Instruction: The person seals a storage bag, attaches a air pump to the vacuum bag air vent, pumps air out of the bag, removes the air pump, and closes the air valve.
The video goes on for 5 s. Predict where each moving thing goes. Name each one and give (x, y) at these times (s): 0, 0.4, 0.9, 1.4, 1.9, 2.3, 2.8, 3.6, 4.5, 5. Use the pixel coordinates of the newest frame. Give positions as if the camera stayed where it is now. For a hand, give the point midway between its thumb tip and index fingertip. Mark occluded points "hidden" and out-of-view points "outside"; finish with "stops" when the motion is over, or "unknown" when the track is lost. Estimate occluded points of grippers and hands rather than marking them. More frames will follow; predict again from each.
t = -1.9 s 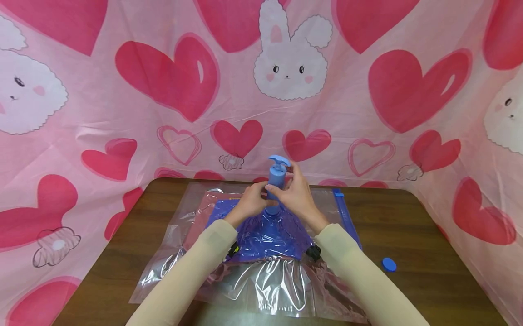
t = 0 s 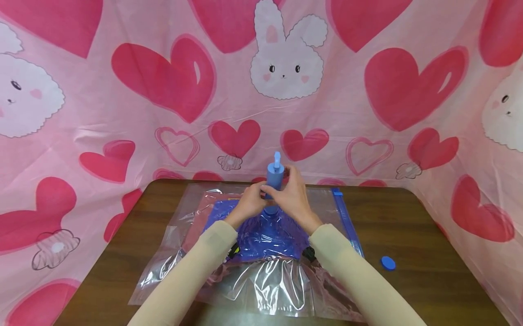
light blue hand air pump: (274, 185) (274, 185) (274, 185) (274, 184) (274, 184) (274, 184) (274, 184) (276, 185) (279, 185) (285, 185)
left hand: (275, 196) (275, 194) (275, 197) (275, 196) (274, 194) (272, 194) (275, 195) (261, 195) (187, 213) (174, 218)
right hand: (272, 177) (275, 175) (273, 178) (274, 178) (274, 182) (272, 181) (272, 181) (275, 180) (279, 180) (285, 180)

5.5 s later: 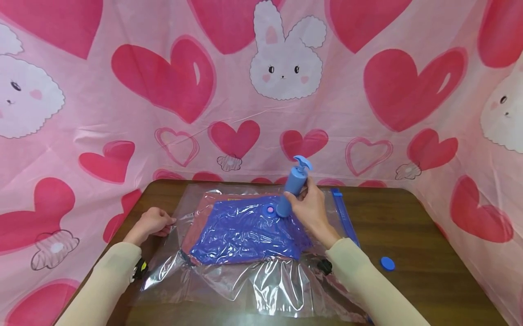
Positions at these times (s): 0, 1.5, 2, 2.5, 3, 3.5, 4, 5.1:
light blue hand air pump: (293, 187) (316, 191) (325, 193) (332, 194) (342, 193) (353, 193) (366, 193) (391, 201)
right hand: (293, 187) (316, 191) (326, 193) (334, 195) (344, 195) (356, 194) (370, 195) (396, 200)

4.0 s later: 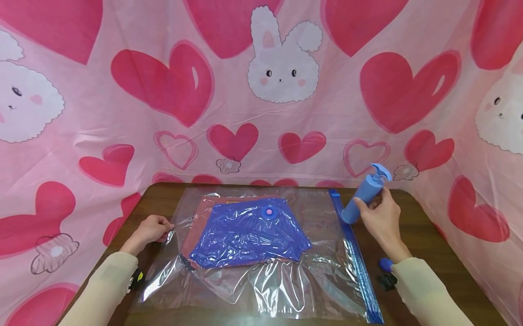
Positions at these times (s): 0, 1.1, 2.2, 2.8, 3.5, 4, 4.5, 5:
light blue hand air pump: (364, 195) (389, 202) stops
right hand: (368, 196) (394, 201) (396, 202) (397, 238) (385, 264) stops

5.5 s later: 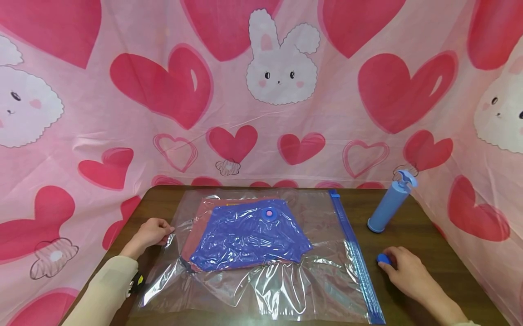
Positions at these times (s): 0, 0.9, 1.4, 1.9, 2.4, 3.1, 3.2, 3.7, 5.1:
round blue valve cap: (384, 260) (377, 251) (371, 246) (363, 243) (352, 239) (335, 234) (334, 233) (323, 229) (285, 214)
right hand: (385, 262) (379, 252) (372, 248) (364, 245) (353, 240) (335, 235) (333, 235) (323, 231) (283, 216)

